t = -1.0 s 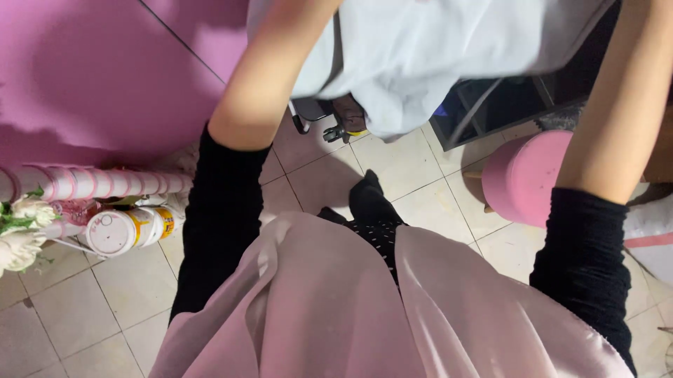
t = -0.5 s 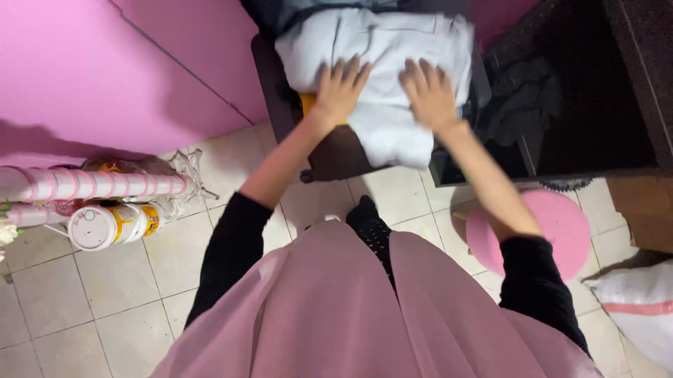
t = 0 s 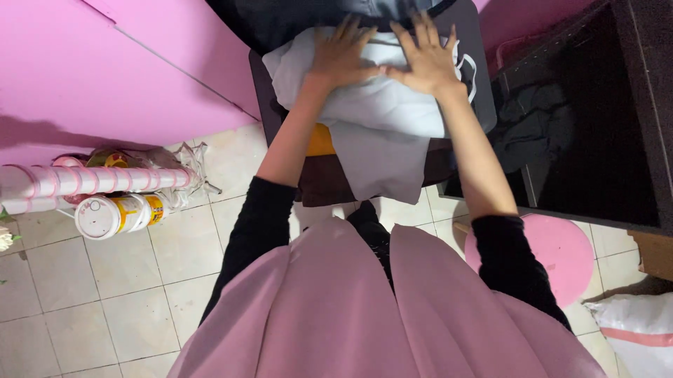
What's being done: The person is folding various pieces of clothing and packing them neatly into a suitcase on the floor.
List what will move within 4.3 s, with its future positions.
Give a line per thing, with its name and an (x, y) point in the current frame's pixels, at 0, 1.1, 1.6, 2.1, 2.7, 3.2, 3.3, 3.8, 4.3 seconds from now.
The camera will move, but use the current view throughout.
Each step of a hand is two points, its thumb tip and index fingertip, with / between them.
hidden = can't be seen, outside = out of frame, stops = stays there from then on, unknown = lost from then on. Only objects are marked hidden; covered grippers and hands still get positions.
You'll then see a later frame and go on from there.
light grey garment: (373, 94) (410, 72) (397, 74) (403, 71) (402, 75) (407, 52) (407, 55) (393, 67) (416, 69)
left hand: (377, 71)/(375, 27) (407, 132)/(407, 106) (400, 97)/(387, 58) (400, 69)/(375, 42) (410, 70)/(396, 31) (419, 60)/(418, 32) (418, 61)/(417, 33) (414, 62)/(413, 33) (496, 96)/(508, 62)
right hand: (381, 71)/(393, 27) (441, 120)/(449, 105) (402, 62)/(408, 38) (408, 74)/(416, 50) (410, 73)/(419, 49) (418, 72)/(430, 44) (417, 74)/(429, 47) (414, 78)/(429, 52) (484, 106)/(505, 86)

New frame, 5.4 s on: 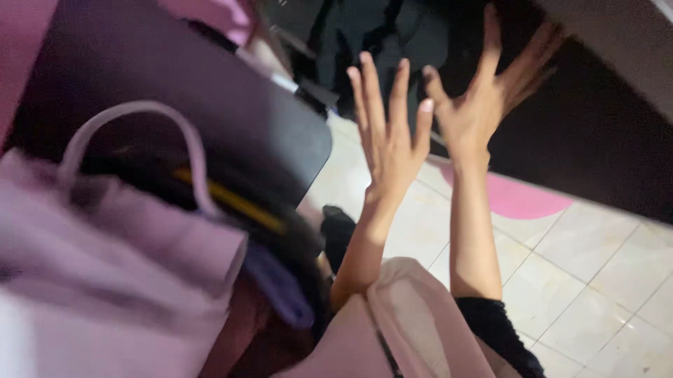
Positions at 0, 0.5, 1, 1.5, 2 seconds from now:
black garment: (389, 47) (389, 47) (428, 48) (460, 59) (539, 108)
left hand: (428, 102)/(405, 64) (437, 45)/(423, 3) (447, 108)/(442, 72) (456, 126)/(451, 99) (604, 247)/(585, 182)
right hand: (432, 75)/(492, 21) (429, 54)/(484, 5) (444, 105)/(478, 82) (452, 143)/(482, 116) (589, 238)/(653, 228)

